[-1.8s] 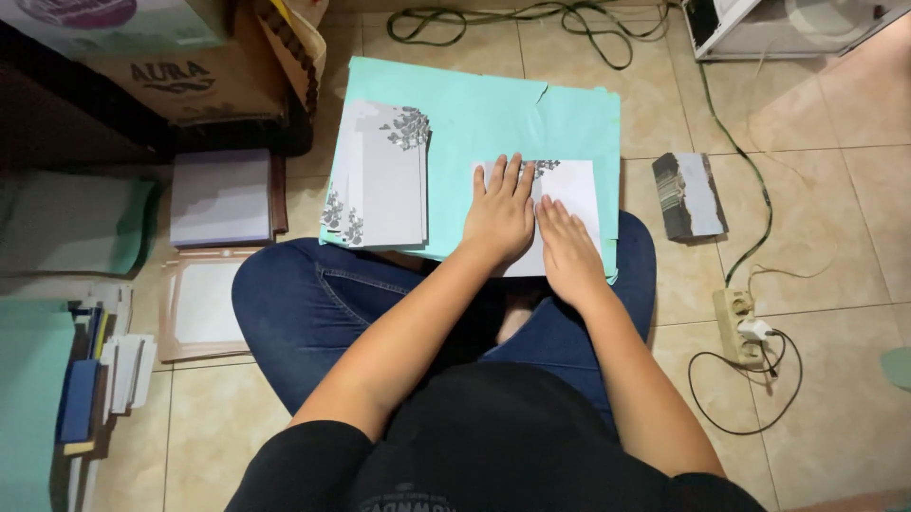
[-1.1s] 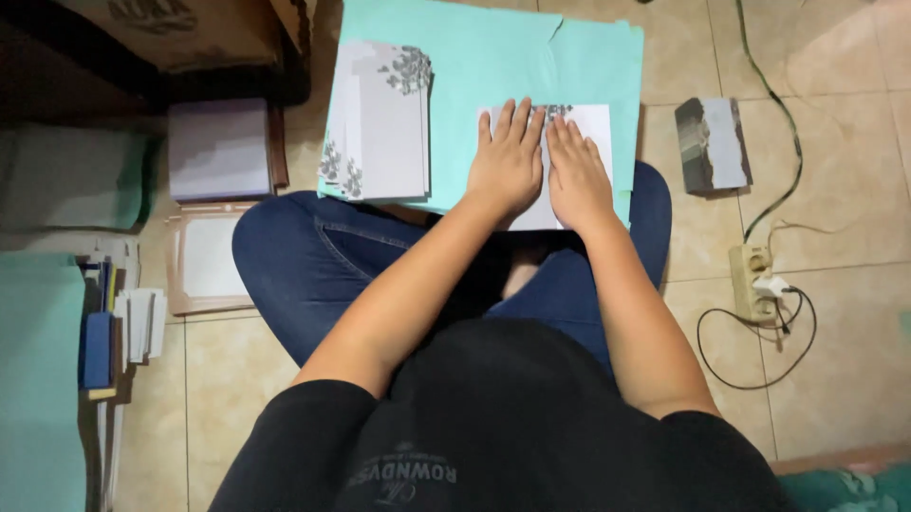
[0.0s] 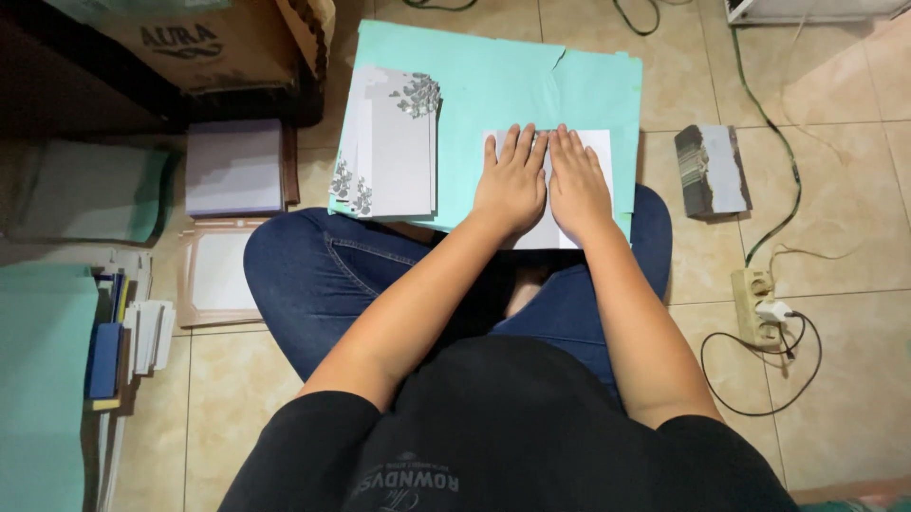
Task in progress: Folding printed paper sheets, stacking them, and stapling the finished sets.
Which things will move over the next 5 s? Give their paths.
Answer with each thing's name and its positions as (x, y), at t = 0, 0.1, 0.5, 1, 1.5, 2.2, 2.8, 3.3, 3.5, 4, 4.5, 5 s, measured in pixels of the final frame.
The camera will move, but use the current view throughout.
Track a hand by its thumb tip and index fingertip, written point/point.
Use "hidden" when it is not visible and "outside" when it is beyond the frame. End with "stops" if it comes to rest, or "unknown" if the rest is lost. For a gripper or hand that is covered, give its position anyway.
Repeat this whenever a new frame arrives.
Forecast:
floral printed paper sheet: (520, 189) (516, 189) (522, 184) (525, 185) (523, 186) (521, 184) (519, 184) (525, 187) (521, 186) (408, 139) (400, 137) (400, 137)
left hand: (540, 172)/(542, 135) (539, 172)/(545, 136) (542, 158)/(549, 124) (540, 156)/(540, 122) (537, 155)/(536, 122) (534, 155)/(535, 123) (535, 155)/(533, 124) (555, 258)/(560, 191) (529, 247)/(555, 211) (421, 204)/(445, 171) (554, 188)/(560, 153) (564, 191)/(551, 153)
right hand: (558, 170)/(552, 135) (554, 177)/(552, 140) (558, 196)/(556, 160) (562, 209)/(553, 171) (557, 191)/(552, 155) (549, 198)/(551, 162) (551, 192)/(554, 157) (581, 194)/(567, 177) (578, 192)/(564, 178) (569, 195)/(574, 173) (561, 207)/(571, 168) (568, 202)/(605, 164)

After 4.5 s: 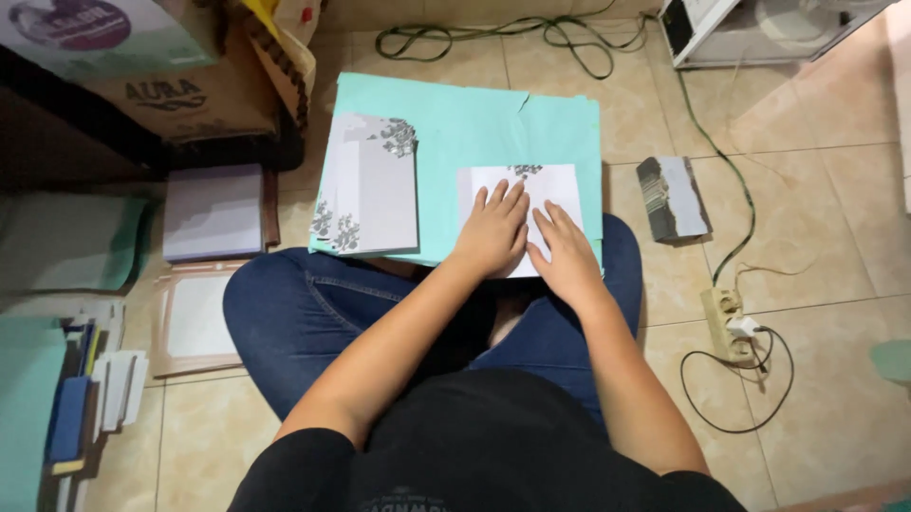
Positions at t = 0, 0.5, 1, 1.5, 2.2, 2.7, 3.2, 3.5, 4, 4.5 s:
floral printed paper sheet: (518, 222) (511, 224) (505, 227) (495, 227) stops
left hand: (523, 228)/(526, 195) (531, 231)/(517, 196) (530, 218)/(522, 197) (509, 214)/(484, 164) (513, 204)/(517, 172) (505, 199)/(501, 168) (503, 202)/(499, 170) (504, 200)/(500, 170) (517, 216)/(525, 187) (511, 253)/(519, 216)
right hand: (530, 246)/(537, 209) (536, 241)/(567, 204) (517, 249)/(547, 200) (526, 241)/(523, 208) (531, 249)/(526, 215) (523, 215)/(518, 182) (525, 238)/(516, 205) (523, 222)/(518, 189) (527, 247)/(525, 213) (527, 252)/(524, 218)

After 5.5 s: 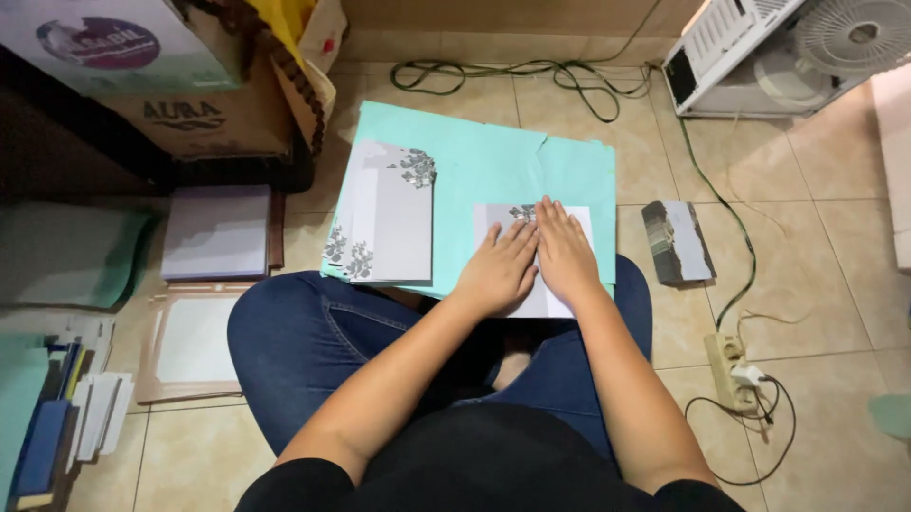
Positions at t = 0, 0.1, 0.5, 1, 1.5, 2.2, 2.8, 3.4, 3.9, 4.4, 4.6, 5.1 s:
floral printed paper sheet: (508, 260) (507, 260) (507, 257) (507, 257) (504, 239) (390, 203) stops
floral printed paper sheet: hidden hidden hidden hidden hidden (539, 240) (537, 242) (522, 247) (517, 243) stops
left hand: (536, 269)/(537, 231) (537, 271)/(536, 233) (543, 325)/(544, 261) (513, 317)/(532, 268) (499, 272)/(531, 235) (532, 252)/(530, 226) (548, 261)/(541, 216) (547, 237)/(539, 225) (514, 232)/(527, 211) (526, 228)/(534, 194) (524, 226)/(534, 194) (523, 223)/(524, 189)
right hand: (543, 237)/(537, 205) (542, 236)/(536, 203) (556, 255)/(543, 225) (614, 227)/(619, 225) (609, 186)/(598, 184) (577, 245)/(602, 228) (561, 256)/(596, 240) (545, 275)/(548, 247) (542, 260)/(538, 230) (548, 265)/(530, 231) (548, 256)/(535, 221) (551, 263)/(535, 231)

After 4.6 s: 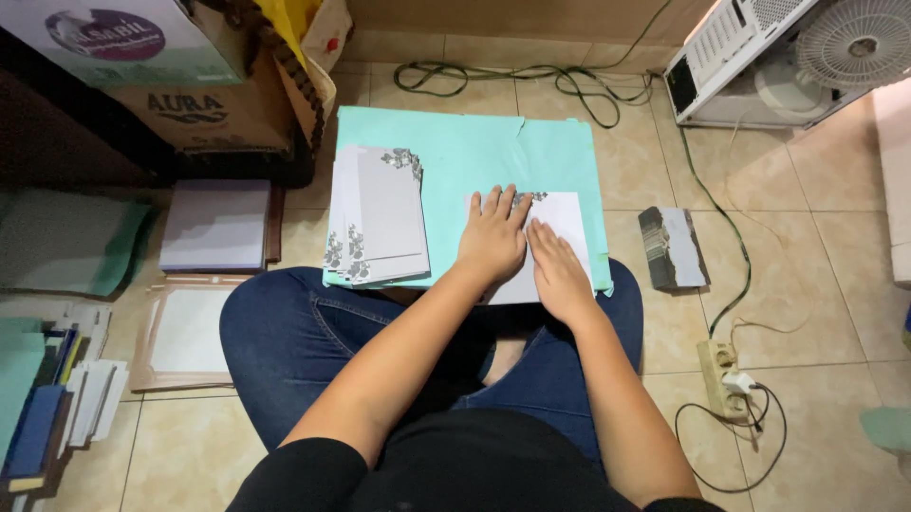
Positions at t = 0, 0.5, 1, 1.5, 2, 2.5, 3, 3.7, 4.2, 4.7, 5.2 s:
right hand: (541, 262)/(529, 226) (544, 268)/(529, 236) (542, 264)/(534, 232) (537, 226)/(529, 195) (537, 246)/(531, 214) (543, 272)/(531, 239) (541, 271)/(534, 237) (543, 270)/(532, 238) (536, 222)/(534, 191) (538, 241)/(536, 210) (543, 284)/(531, 251)

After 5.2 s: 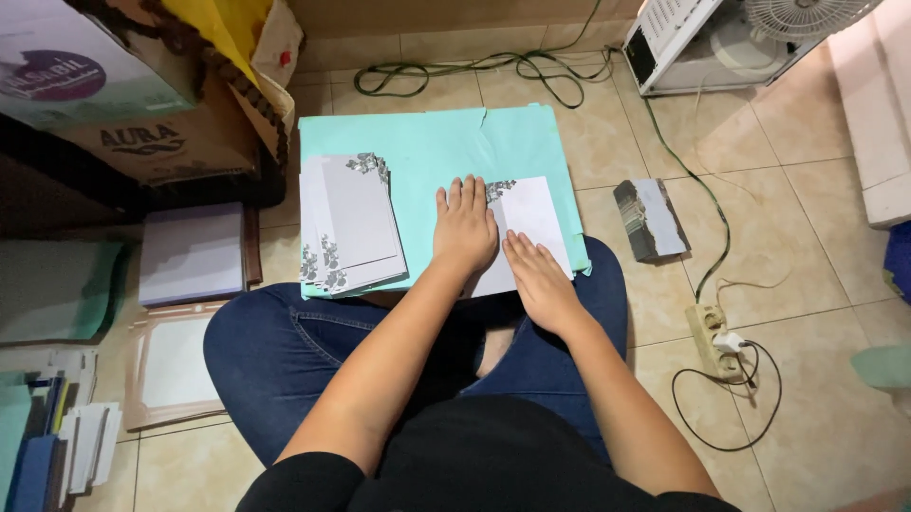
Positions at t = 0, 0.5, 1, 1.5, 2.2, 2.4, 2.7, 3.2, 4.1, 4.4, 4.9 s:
floral printed paper sheet: (475, 240) (474, 240) (473, 239) (467, 238) (465, 253) (451, 249) (355, 217) stops
left hand: (488, 212)/(477, 182) (488, 213)/(476, 184) (486, 211)/(475, 183) (488, 223)/(480, 191) (497, 316)/(504, 257) (456, 288)/(481, 255) (366, 259)/(390, 222) (473, 256)/(479, 221) (512, 244)/(498, 210) (506, 218)/(499, 214) (504, 216)/(498, 214)
right hand: (517, 270)/(502, 239) (511, 238)/(498, 208) (501, 206)/(486, 179) (508, 245)/(498, 216) (516, 194)/(509, 164) (510, 194)/(508, 170) (503, 195)/(504, 176) (540, 232)/(563, 213) (549, 243)/(563, 236) (534, 257)/(535, 229) (497, 274)/(518, 232)

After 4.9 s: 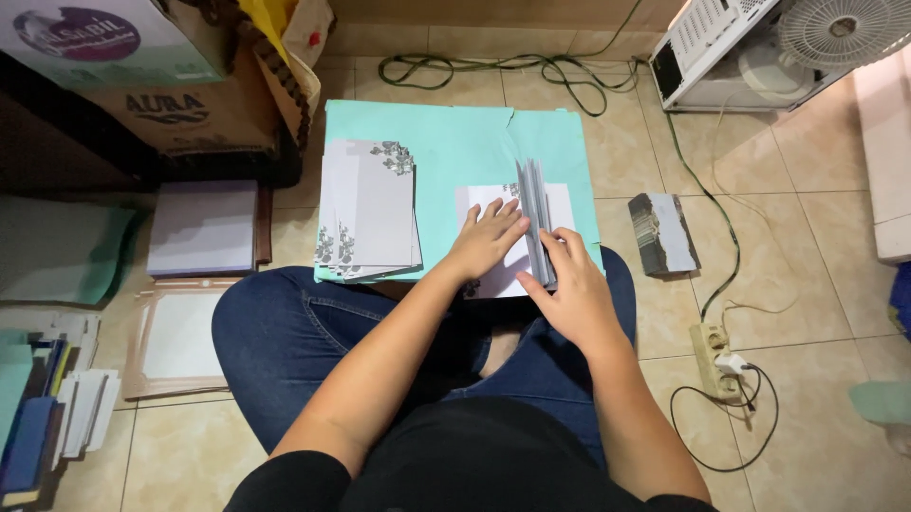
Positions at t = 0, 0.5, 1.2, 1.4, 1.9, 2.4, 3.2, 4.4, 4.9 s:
floral printed paper sheet: (511, 240) (500, 240) (494, 238) stops
left hand: (527, 219)/(518, 215) (527, 221)/(519, 217) (484, 237)/(470, 176) (490, 236)/(506, 204) (502, 232)/(516, 200) (508, 226)/(507, 194) (503, 224)/(500, 192) (502, 218)/(507, 188) (500, 213)/(502, 186)
right hand: (517, 276)/(541, 236) (529, 266)/(542, 230) (538, 268)/(557, 245) (526, 273)/(519, 240) (525, 237)/(516, 209) (527, 274)/(517, 239) (523, 245)/(516, 215) (525, 268)/(519, 235) (518, 213)/(513, 184)

